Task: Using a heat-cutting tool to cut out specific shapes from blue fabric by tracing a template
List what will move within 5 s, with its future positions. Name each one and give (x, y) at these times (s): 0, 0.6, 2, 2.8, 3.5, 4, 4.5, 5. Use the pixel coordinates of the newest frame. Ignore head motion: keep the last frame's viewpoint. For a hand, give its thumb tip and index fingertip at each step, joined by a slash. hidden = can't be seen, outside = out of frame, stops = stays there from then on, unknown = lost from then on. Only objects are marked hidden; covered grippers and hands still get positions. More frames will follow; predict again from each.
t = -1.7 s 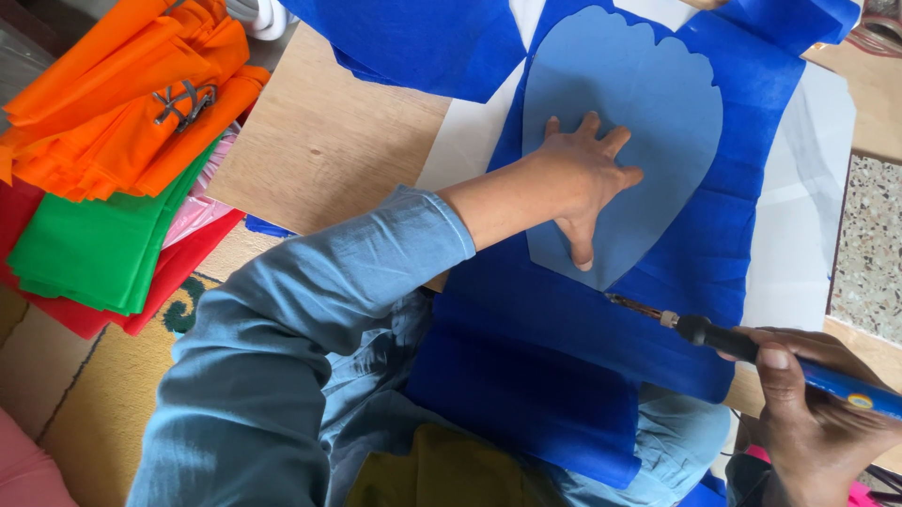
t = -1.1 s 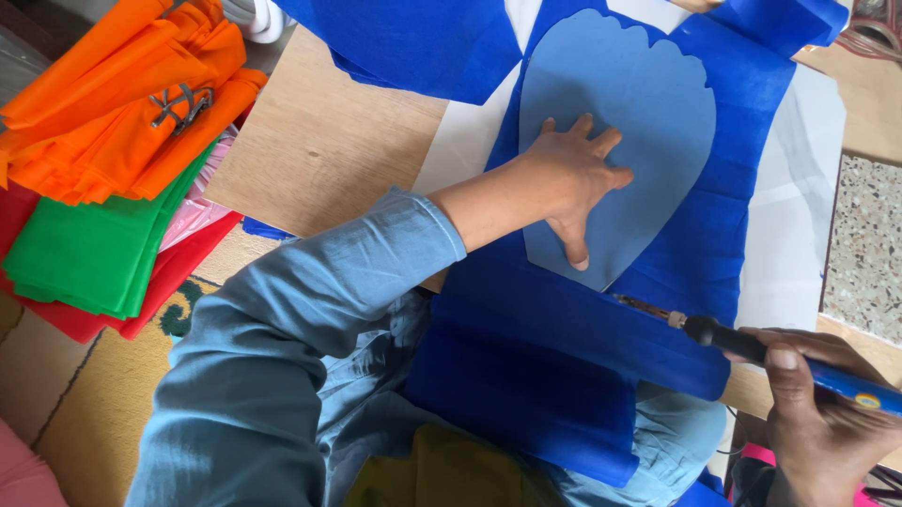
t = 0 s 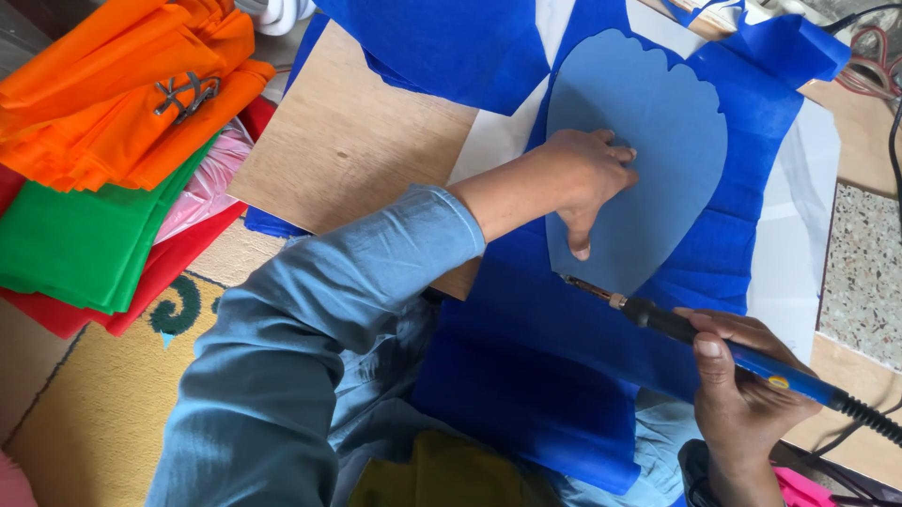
blue and black soldering iron: (712, 341) (713, 343) (741, 347) (778, 363) (796, 373) outside (884, 310) (859, 302)
right hand: (702, 326)/(696, 321) (701, 328)/(697, 324) (728, 330)/(719, 332) (763, 341)/(754, 342) (776, 350)/(772, 349) outside outside/(860, 299) outside/(858, 298)

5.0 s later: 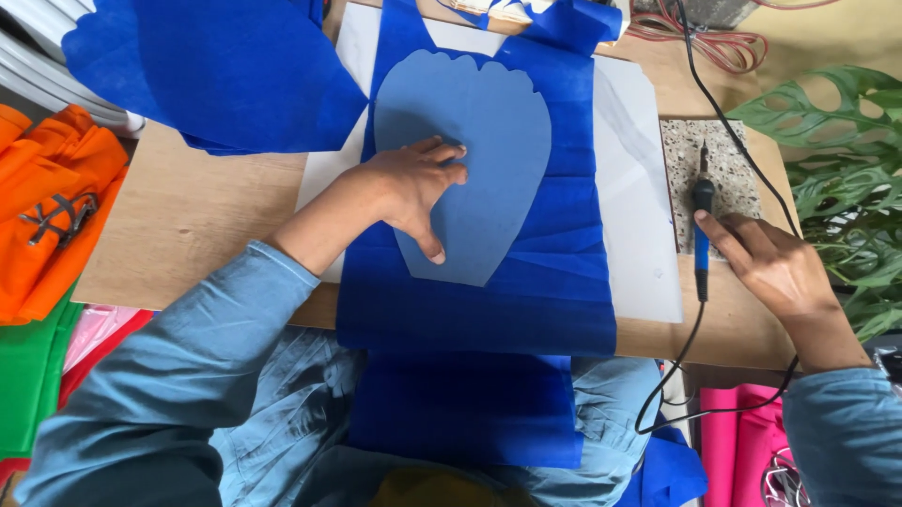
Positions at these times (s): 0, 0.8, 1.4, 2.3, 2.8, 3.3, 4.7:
left hand: (436, 262)/(463, 179) (435, 261)/(462, 175) (435, 261)/(462, 179) (447, 264)/(480, 187) (446, 266)/(480, 186) (450, 267)/(469, 171) (371, 222)/(366, 212)
right hand: (759, 237)/(702, 218) (697, 264)/(727, 245) (698, 269)/(739, 237) (443, 347)/(452, 311) (387, 351)/(400, 300) (440, 282)/(449, 224) (392, 202)/(395, 163)

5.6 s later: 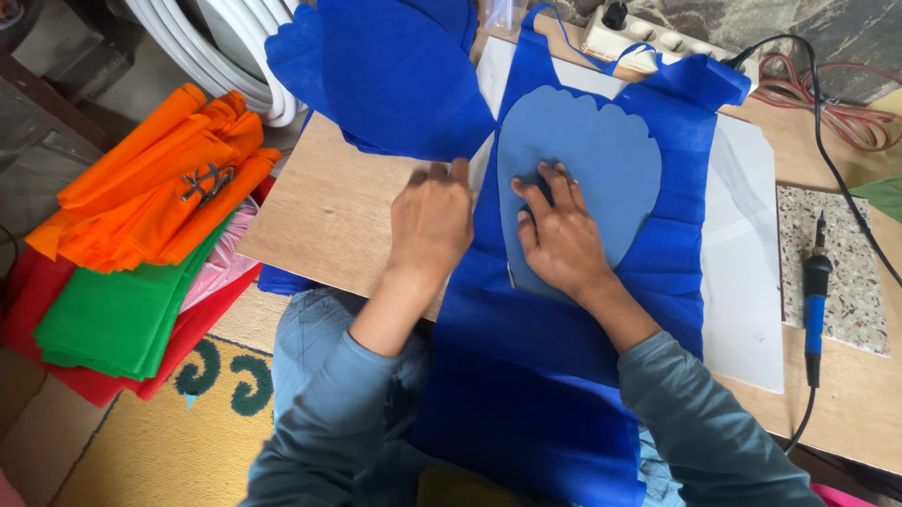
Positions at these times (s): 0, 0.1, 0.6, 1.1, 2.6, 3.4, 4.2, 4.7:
blue and black soldering iron: (815, 296) (815, 296) (815, 296) (815, 296) (818, 300) (865, 339) (552, 240) (543, 239)
left hand: (468, 196)/(458, 179) (487, 195)/(500, 174) (465, 204)/(487, 187) (496, 198)/(516, 168) (518, 264)/(527, 190) (494, 179)/(528, 173) (486, 193)/(526, 148) (483, 192)/(526, 146)
right hand: (523, 214)/(513, 184) (523, 213)/(514, 185) (524, 216)/(507, 176) (523, 215)/(523, 169) (865, 328)/(804, 304) (853, 363)/(874, 346) (535, 236)/(551, 227) (523, 232)/(540, 225)

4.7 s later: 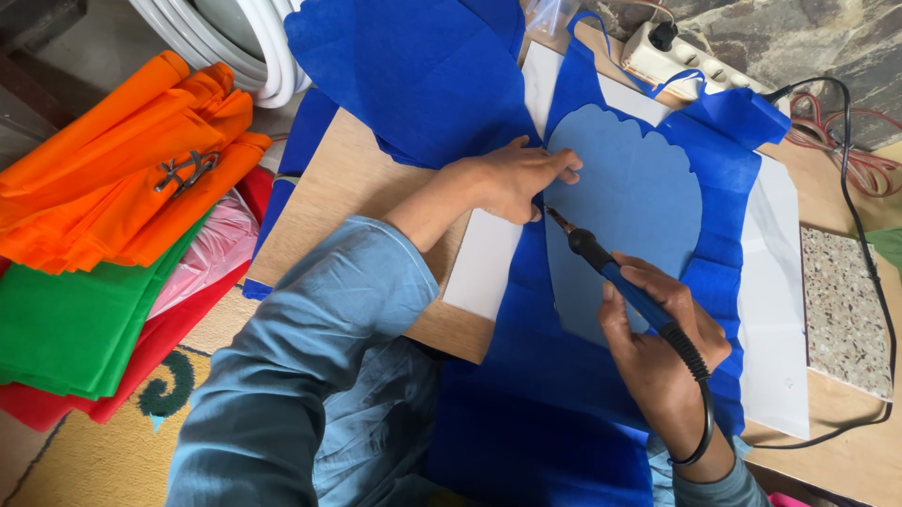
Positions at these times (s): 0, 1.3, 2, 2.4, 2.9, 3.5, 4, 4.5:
blue and black soldering iron: (630, 290) (630, 344) (638, 370) (641, 388) (643, 403) (769, 451) (873, 362) (849, 331)
left hand: (529, 214)/(578, 169) (537, 216)/(568, 213) (563, 244)/(561, 215) (562, 244)/(559, 217) (562, 242)/(561, 213) (559, 239)/(559, 210) stops
right hand: (609, 280)/(631, 275) (624, 329)/(631, 325) (627, 351)/(637, 348) (630, 372)/(643, 371) (631, 394)/(649, 390) outside/(801, 477) (898, 394)/(857, 371) (884, 360)/(830, 326)

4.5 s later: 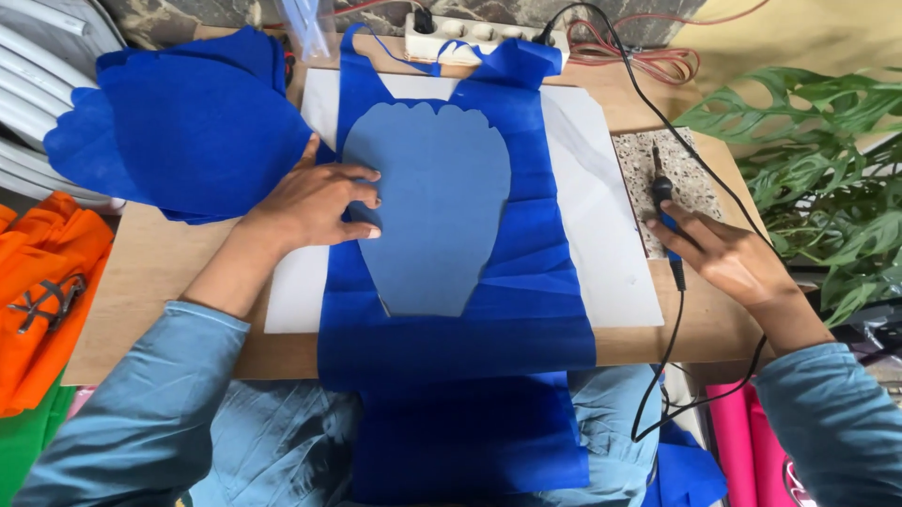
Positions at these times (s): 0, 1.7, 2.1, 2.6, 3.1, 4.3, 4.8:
blue and black soldering iron: (668, 218) hidden (671, 216) (654, 213) (651, 213) (668, 218) (668, 218)

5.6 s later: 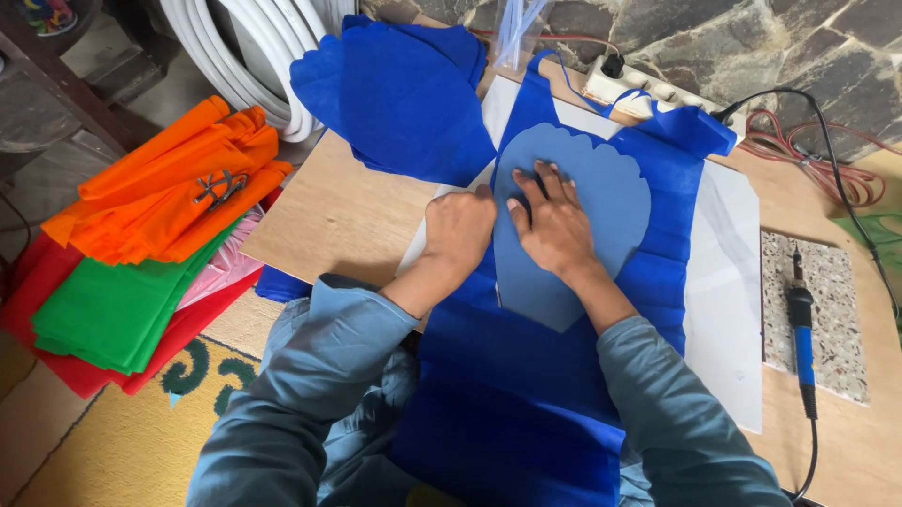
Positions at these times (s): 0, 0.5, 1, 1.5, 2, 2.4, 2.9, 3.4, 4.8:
left hand: (472, 207)/(474, 206) (473, 207)/(479, 206) (479, 220)/(479, 223) (470, 212)/(473, 188) (500, 166)/(488, 159) (484, 159)/(476, 155) (515, 135)/(501, 137) (502, 139)/(501, 133) (529, 128)/(515, 119)
right hand: (512, 202)/(515, 175) (511, 202)/(515, 175) (502, 207)/(516, 176) (502, 207)/(516, 174) (518, 191)/(516, 164) (519, 192)/(516, 167) (518, 193)/(522, 163) (520, 191)/(523, 162) (519, 180)/(527, 150)

